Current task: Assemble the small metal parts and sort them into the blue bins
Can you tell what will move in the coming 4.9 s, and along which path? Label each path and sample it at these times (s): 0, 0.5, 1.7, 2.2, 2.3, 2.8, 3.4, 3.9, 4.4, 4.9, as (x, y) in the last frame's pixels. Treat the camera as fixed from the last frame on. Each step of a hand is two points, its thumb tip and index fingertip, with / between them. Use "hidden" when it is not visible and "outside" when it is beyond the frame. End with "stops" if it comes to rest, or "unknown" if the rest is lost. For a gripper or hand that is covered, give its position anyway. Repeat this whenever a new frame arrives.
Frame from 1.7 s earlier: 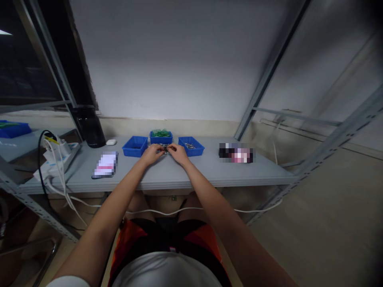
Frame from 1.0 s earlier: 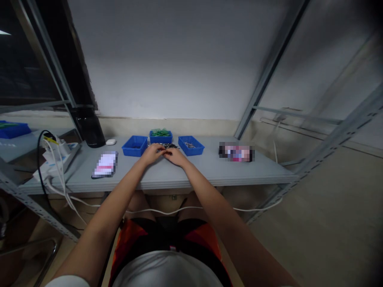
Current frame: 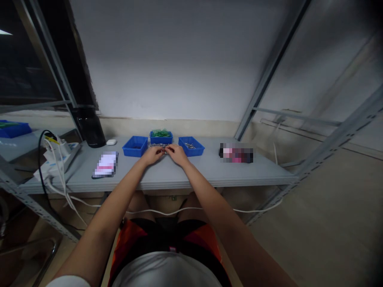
left hand: (164, 153)/(166, 152) (165, 150)/(166, 151) (163, 148)/(164, 147) (166, 151)/(167, 151) (166, 151)/(166, 151) (163, 153)/(164, 154) (159, 145)/(160, 146) (138, 140)/(135, 139) (159, 149)/(160, 148) (159, 150)/(160, 149)

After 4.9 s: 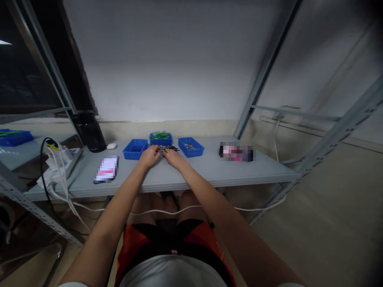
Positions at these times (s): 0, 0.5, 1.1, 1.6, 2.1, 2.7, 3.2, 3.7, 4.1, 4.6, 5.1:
right hand: (166, 155)/(162, 157) (169, 155)/(164, 155) (167, 153)/(161, 148) (167, 151)/(163, 149) (164, 152)/(162, 155) (166, 153)/(164, 155) (166, 152)/(164, 153) (167, 154)/(165, 153) (165, 157)/(163, 157) (166, 152)/(165, 152) (166, 151)/(165, 151)

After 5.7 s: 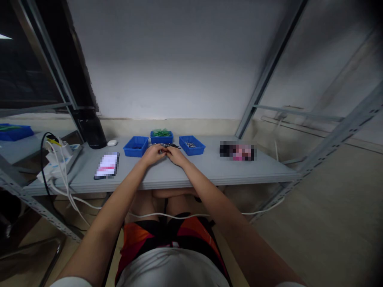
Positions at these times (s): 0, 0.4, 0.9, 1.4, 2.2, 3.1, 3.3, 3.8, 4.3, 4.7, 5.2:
small metal part: (166, 150) (164, 150) (164, 149) (165, 150) (156, 144) (161, 150) stops
left hand: (165, 153)/(167, 151) (161, 155)/(163, 153) (162, 152)/(164, 150) (165, 152)/(167, 150) (155, 146)/(157, 144) (161, 154)/(164, 153) stops
right hand: (167, 153)/(163, 153) (165, 151)/(164, 151) (166, 153)/(164, 154) (166, 154)/(165, 154) (178, 152)/(175, 150) (180, 152)/(176, 150) (180, 152)/(177, 149) (168, 148)/(164, 148) stops

